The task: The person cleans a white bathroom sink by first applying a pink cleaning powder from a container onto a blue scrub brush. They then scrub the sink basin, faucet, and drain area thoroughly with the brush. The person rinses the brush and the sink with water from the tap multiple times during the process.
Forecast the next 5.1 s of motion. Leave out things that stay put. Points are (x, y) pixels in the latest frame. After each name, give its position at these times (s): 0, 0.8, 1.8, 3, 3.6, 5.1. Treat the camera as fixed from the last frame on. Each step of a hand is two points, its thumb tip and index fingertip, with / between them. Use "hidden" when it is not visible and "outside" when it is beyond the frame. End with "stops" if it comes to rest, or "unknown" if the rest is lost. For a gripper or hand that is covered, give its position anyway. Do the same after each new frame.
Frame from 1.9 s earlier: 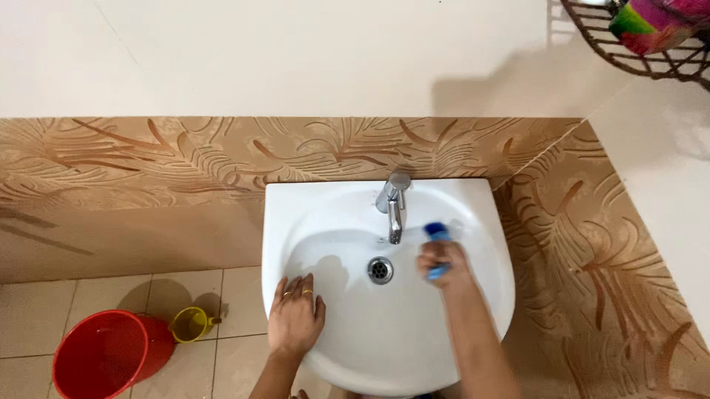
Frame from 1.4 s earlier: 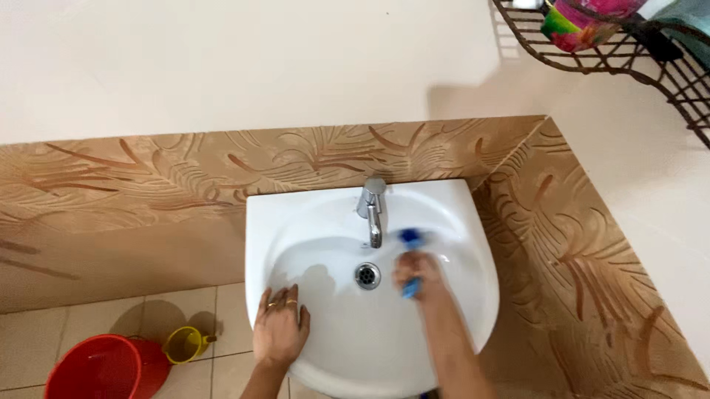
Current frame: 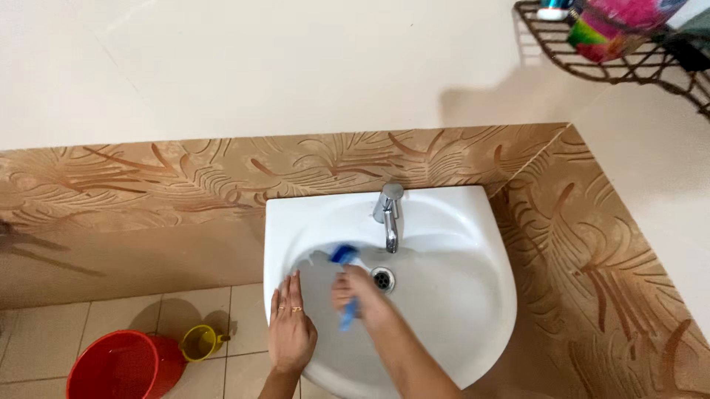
blue scrub brush: (347, 282) (364, 303) (370, 283) (395, 291) (397, 294) (523, 249)
left hand: (299, 316)/(293, 275) (282, 315)/(269, 271) (284, 315)/(279, 271) (288, 312)/(290, 269) (287, 311)/(292, 267) (295, 288)/(277, 249)
right hand: (343, 265)/(344, 277) (368, 312)/(364, 310) (370, 290)/(373, 292) (389, 302)/(386, 305) (391, 292)/(391, 294) (507, 240)/(509, 249)

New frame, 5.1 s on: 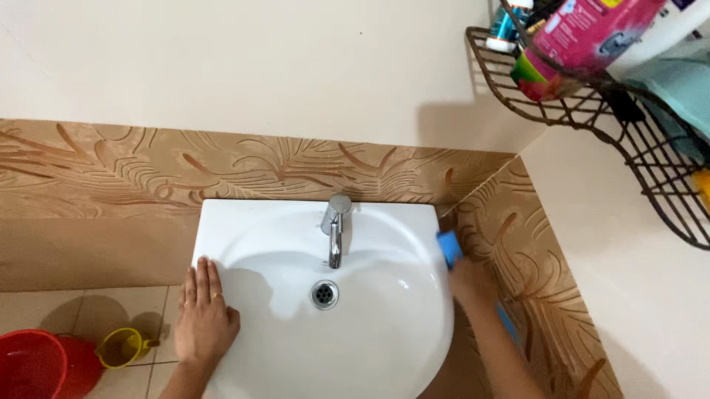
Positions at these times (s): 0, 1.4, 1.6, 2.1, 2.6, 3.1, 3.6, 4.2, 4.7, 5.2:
blue scrub brush: (468, 277) (428, 299) (396, 260) (387, 248) (436, 245) (451, 245) (364, 249) (364, 264) (362, 291) (331, 245)
left hand: (226, 305)/(209, 260) (242, 261)/(227, 224) (241, 261)/(224, 223) (248, 261)/(229, 221) (247, 258)/(231, 220) (247, 261)/(231, 222) (245, 257)/(236, 220) (244, 260)/(240, 223) (246, 259)/(244, 224) (328, 220)/(314, 218)
right hand: (454, 267)/(456, 275) (420, 280)/(423, 287) (387, 250)/(391, 252) (379, 237)/(382, 238) (417, 232)/(422, 232) (430, 234)/(433, 238) (355, 239)/(356, 253) (354, 240)/(355, 257) (354, 277)/(358, 299) (319, 258)/(329, 251)

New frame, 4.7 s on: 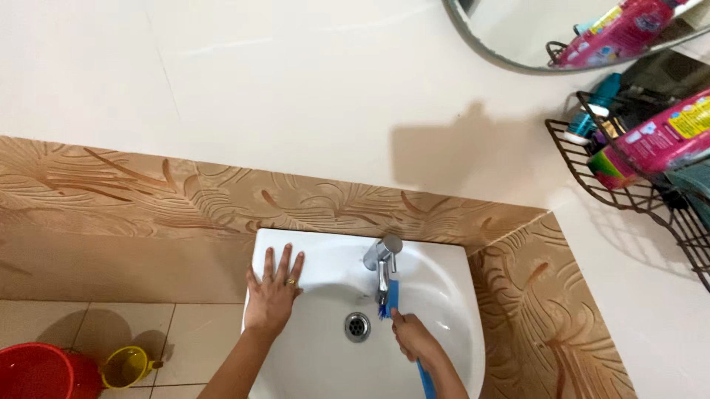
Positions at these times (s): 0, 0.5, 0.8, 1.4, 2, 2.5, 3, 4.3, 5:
blue scrub brush: (405, 327) (384, 281) (379, 286) (369, 301) (381, 310) (384, 350) (332, 293) (315, 280) (357, 290)
left hand: (301, 291)/(301, 255) (381, 256)/(362, 251) (380, 256)/(366, 252) (373, 262)/(361, 260) (377, 276)/(366, 277) (336, 295)/(333, 311) (337, 274)/(331, 271) (335, 268)/(329, 282) (349, 288)/(359, 298)
right hand: (397, 312)/(400, 335) (377, 294)/(383, 288) (371, 299)/(374, 290) (368, 308)/(372, 292) (382, 321)/(386, 303) (386, 367)/(382, 357) (319, 321)/(330, 304) (331, 326)/(334, 318) (363, 329)/(365, 327)

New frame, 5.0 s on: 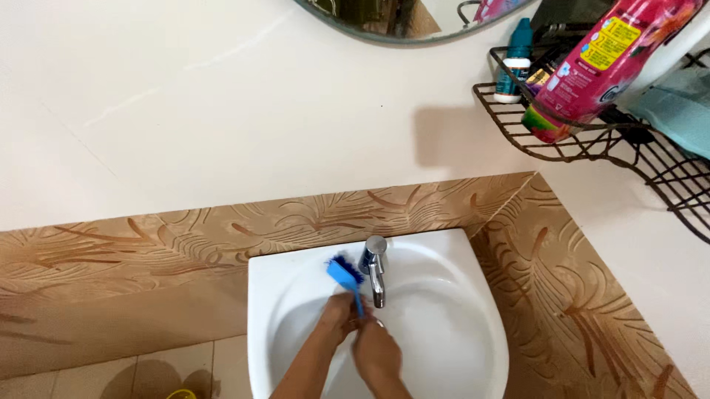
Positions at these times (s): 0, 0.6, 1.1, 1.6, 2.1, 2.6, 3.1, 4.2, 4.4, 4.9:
blue scrub brush: (356, 295) (386, 294) (405, 285) (418, 286) (353, 314) (365, 292) (369, 294) (461, 323) (454, 274) (400, 233)
left hand: (351, 294)/(362, 302) (332, 291)/(333, 273) (344, 317)/(338, 271) (310, 315)/(313, 274) (280, 327)/(269, 289) (273, 319)/(262, 287) (272, 313)/(260, 284) (291, 311)/(277, 277) (297, 307)/(284, 271) (304, 308)/(289, 271)
right hand: (365, 332)/(369, 330) (407, 304)/(410, 307) (411, 283)/(416, 302) (424, 291)/(427, 309) (356, 326)/(361, 323) (351, 304)/(355, 302) (357, 308)/(357, 309) (462, 328)/(470, 334) (449, 275)/(454, 278) (404, 243)/(400, 241)

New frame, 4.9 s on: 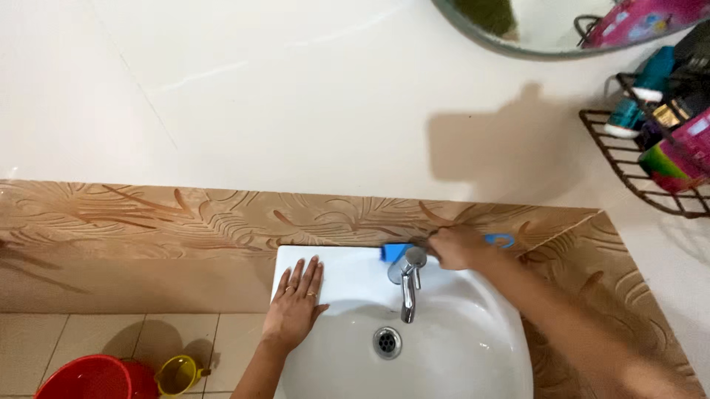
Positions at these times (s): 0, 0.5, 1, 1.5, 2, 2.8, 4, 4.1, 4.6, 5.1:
blue scrub brush: (438, 247) (478, 272) (454, 278) (438, 344) (395, 343) (385, 364) (306, 353) (315, 363) (394, 326) (310, 384)
left hand: (326, 306)/(317, 265) (329, 306)/(319, 263) (326, 307)/(316, 265) (326, 307)/(318, 267) (320, 304)/(326, 273) (318, 302)/(325, 271) (290, 294)/(289, 270) (288, 293)/(288, 270) (294, 294)/(291, 268) (258, 288)/(286, 269)
right hand: (442, 260)/(436, 256) (467, 272)/(474, 274) (447, 274)/(457, 287) (427, 352)/(435, 357) (398, 330)/(403, 341) (387, 346)/(387, 365) (303, 342)/(299, 343) (300, 350)/(300, 351) (379, 322)/(383, 328) (300, 378)/(310, 387)

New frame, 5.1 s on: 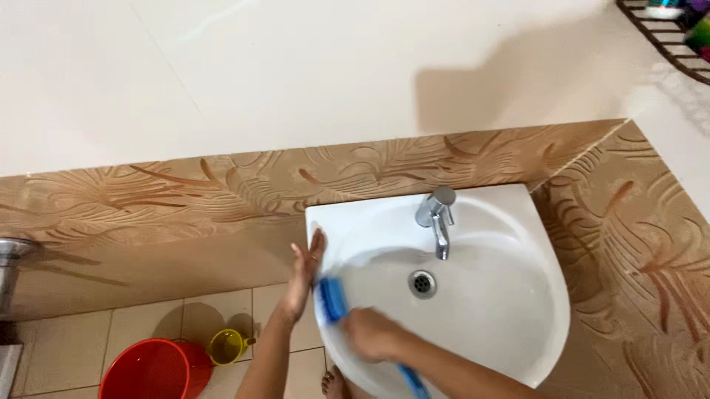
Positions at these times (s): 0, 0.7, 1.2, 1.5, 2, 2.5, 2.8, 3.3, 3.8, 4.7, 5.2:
blue scrub brush: (357, 329) (497, 342) (469, 244) (550, 251) (525, 256) (450, 338) (453, 289) (497, 276) (458, 300) (486, 291) (481, 288)
left hand: (297, 244)/(317, 228) (341, 273)/(320, 234) (341, 273)/(320, 235) (343, 271)/(320, 234) (344, 270)/(318, 233) (344, 271)/(318, 233) (344, 267)/(319, 231) (341, 267)/(318, 231) (343, 265)/(320, 229) stops
right hand: (348, 324)/(357, 332) (496, 343)/(490, 343) (470, 250)/(466, 242) (529, 252)/(529, 248) (506, 267)/(506, 265) (448, 345)/(441, 338) (443, 286)/(446, 288) (473, 280)/(476, 284) (444, 298)/(445, 296) (464, 295)/(465, 295) (463, 291)/(463, 290)

